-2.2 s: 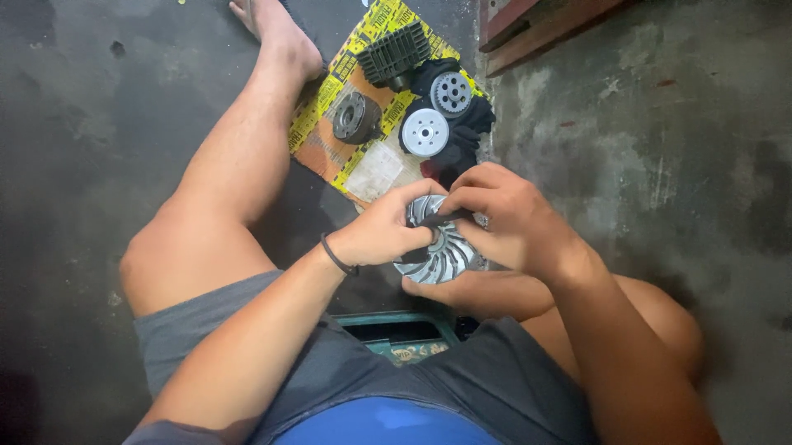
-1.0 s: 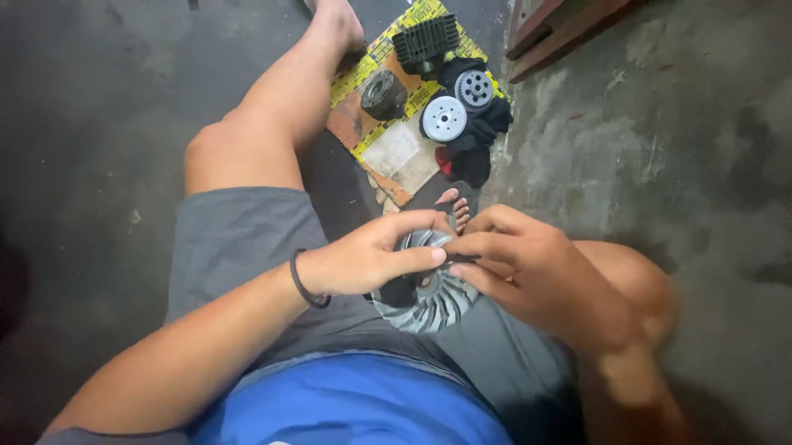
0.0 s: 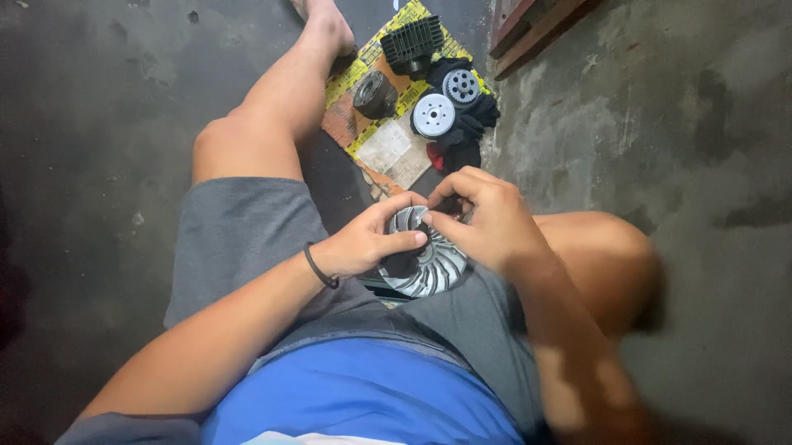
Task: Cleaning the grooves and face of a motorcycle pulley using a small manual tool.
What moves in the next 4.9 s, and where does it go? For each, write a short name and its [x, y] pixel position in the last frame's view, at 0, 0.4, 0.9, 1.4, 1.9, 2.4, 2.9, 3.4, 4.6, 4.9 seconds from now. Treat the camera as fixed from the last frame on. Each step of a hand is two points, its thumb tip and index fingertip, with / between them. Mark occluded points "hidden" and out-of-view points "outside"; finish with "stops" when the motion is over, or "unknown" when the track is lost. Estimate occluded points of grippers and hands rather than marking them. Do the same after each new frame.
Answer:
black sandpaper strip: [407, 253] [403, 251] [420, 229] [415, 237] [420, 229] [415, 245] [429, 228] [427, 223] [414, 224] [413, 218]
left hand: [424, 234]/[434, 216] [423, 233]/[430, 213] [422, 240]/[432, 215] [422, 215]/[435, 202] [428, 238]/[435, 211] [431, 229]/[439, 211] [427, 237]/[439, 218] [424, 236]/[437, 208] [410, 236]/[426, 217] [413, 230]/[426, 210]
right hand: [430, 217]/[432, 206] [426, 217]/[432, 208] [439, 203]/[444, 201] [439, 199]/[439, 192] [433, 214]/[437, 200] [434, 208]/[439, 200] [451, 214]/[446, 206] [448, 209]/[452, 206] [450, 209]/[442, 208] [449, 204]/[435, 206]

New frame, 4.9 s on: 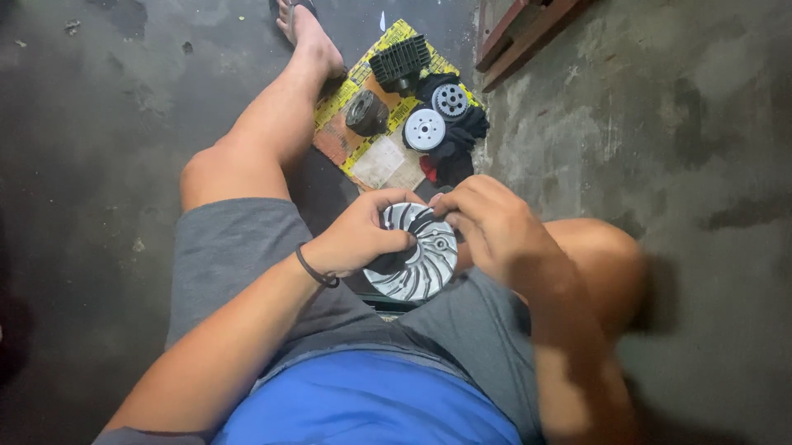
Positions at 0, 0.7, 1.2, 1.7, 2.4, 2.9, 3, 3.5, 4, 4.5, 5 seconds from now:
silver finned pulley: [410, 251] [409, 244] [408, 249] [412, 249] [417, 253] [417, 254] [419, 255] [416, 241] stops
black sandpaper strip: [415, 226] [418, 225] [425, 216] [417, 227] [433, 227] [436, 224] [440, 223] [435, 210] [427, 210] stops
left hand: [414, 238]/[427, 218] [411, 235]/[425, 210] [411, 242]/[424, 220] [420, 238]/[428, 211] [439, 229]/[445, 217] [435, 234]/[443, 219] [435, 241]/[443, 220] [425, 232]/[432, 206] stops
right hand: [451, 212]/[436, 214] [445, 214]/[435, 216] [494, 265]/[474, 259] [441, 224]/[432, 210] [460, 215]/[452, 215] [479, 216]/[474, 212] [484, 214]/[474, 202] [487, 214]/[474, 182] [450, 207]/[444, 197] [454, 204]/[448, 196] [463, 203]/[452, 201]

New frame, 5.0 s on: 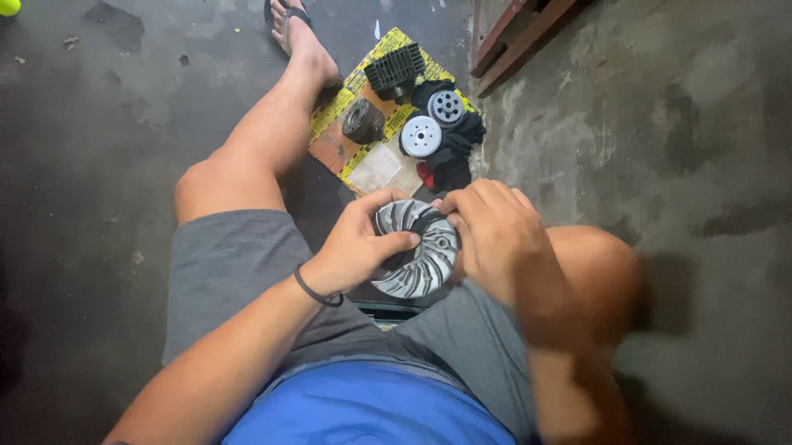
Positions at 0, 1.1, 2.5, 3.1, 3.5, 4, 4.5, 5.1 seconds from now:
silver finned pulley: [412, 248] [404, 244] [409, 234] [408, 237] [407, 232] [412, 231] [409, 221] [415, 214]
black sandpaper strip: [418, 226] [414, 225] [413, 223] [421, 217] [421, 212] [424, 206] [421, 208] [412, 223]
left hand: [418, 240]/[423, 213] [414, 238]/[418, 204] [420, 218]/[419, 195] [422, 223]/[419, 201] [421, 219]/[419, 195] [419, 223]/[421, 186] [410, 216]/[411, 182] [426, 248]/[414, 180]
right hand: [456, 214]/[446, 212] [446, 228]/[434, 214] [437, 213]/[437, 205] [439, 210]/[438, 208] [443, 208]/[442, 199] [457, 197]/[450, 194] [447, 205]/[436, 204] [432, 227]/[421, 223]

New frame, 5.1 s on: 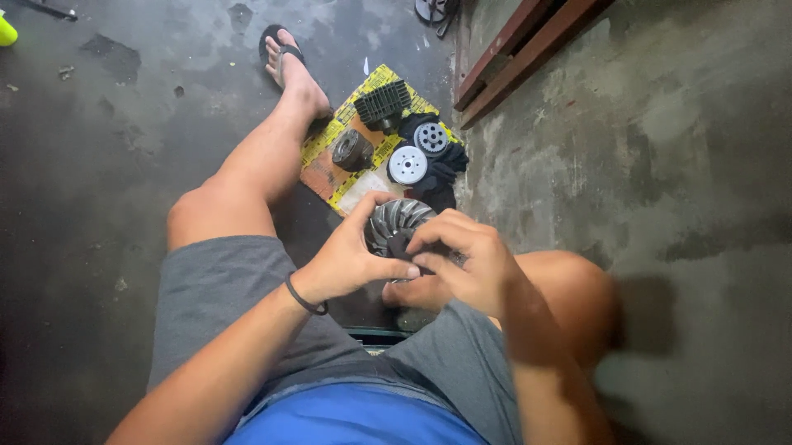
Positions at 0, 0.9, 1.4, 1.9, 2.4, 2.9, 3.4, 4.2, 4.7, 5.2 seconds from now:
silver finned pulley: [405, 237] [405, 268] [394, 288] [398, 279] [407, 272] [407, 264] [418, 253] [420, 246] [396, 224] [403, 231]
black sandpaper strip: [402, 246] [410, 252] [397, 285] [406, 258] [431, 238] [425, 223] [421, 232] [422, 221] [405, 223] [411, 259]
left hand: [415, 270]/[403, 204] [414, 259]/[420, 232] [417, 263]/[421, 252] [417, 266]/[425, 243] [415, 260]/[421, 228] [418, 251]/[421, 226] [420, 249]/[423, 215] [421, 234]/[418, 200] [401, 234]/[392, 186] [380, 198]/[390, 198]
right hand: [421, 249]/[411, 246] [422, 240]/[413, 234] [426, 253]/[409, 252] [439, 238]/[422, 247] [426, 244]/[426, 220] [462, 239]/[456, 202] [435, 218]/[440, 211] [448, 215]/[455, 212] [440, 223]/[423, 216] [444, 240]/[420, 242]

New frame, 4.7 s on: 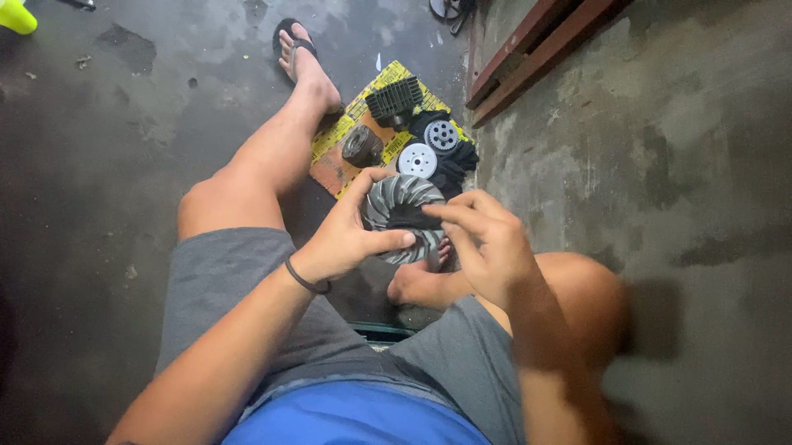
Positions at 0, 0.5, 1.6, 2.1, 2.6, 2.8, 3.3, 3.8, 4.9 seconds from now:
silver finned pulley: [405, 219] [411, 227] [418, 244] [422, 256] [420, 260] stops
black sandpaper strip: [413, 219] [419, 255] [427, 267] [424, 270] [421, 267] [420, 270] [414, 269] [413, 277] [409, 278]
left hand: [409, 229]/[401, 181] [389, 192]/[399, 193] [432, 237]/[432, 203] [435, 258]/[442, 223] [427, 262]/[438, 223] [428, 265]/[437, 228] [429, 233]/[437, 215] [434, 268]/[438, 229] [427, 259]/[436, 234]
right hand: [449, 220]/[432, 212] [452, 236]/[429, 238] [445, 236]/[427, 237] [448, 231]/[436, 236] [453, 228]/[436, 231] [455, 230]/[434, 235] [436, 242]/[431, 231] [433, 243]/[432, 234] [437, 242]/[437, 233]

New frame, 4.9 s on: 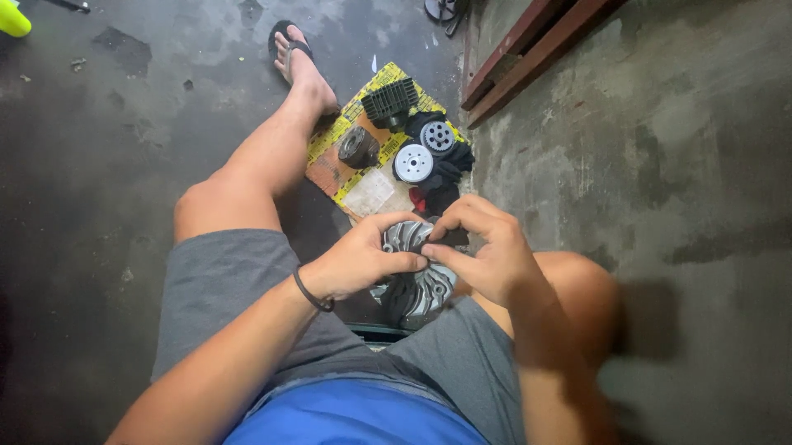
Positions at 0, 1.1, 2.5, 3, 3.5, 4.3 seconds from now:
silver finned pulley: [413, 267] [415, 267] [414, 264] [411, 261] [417, 267] [427, 254]
black sandpaper strip: [406, 281] [412, 277] [407, 273] [405, 272] [404, 288] [418, 270]
left hand: [424, 261]/[433, 236] [429, 259]/[435, 234] [427, 238]/[435, 224] [426, 247]/[433, 224] [425, 258]/[435, 230] [433, 250]/[440, 216]
right hand: [434, 245]/[434, 236] [441, 236]/[449, 230] [435, 238]/[432, 223] [432, 239]/[432, 223] [437, 237]/[438, 229] [454, 219]/[465, 221]

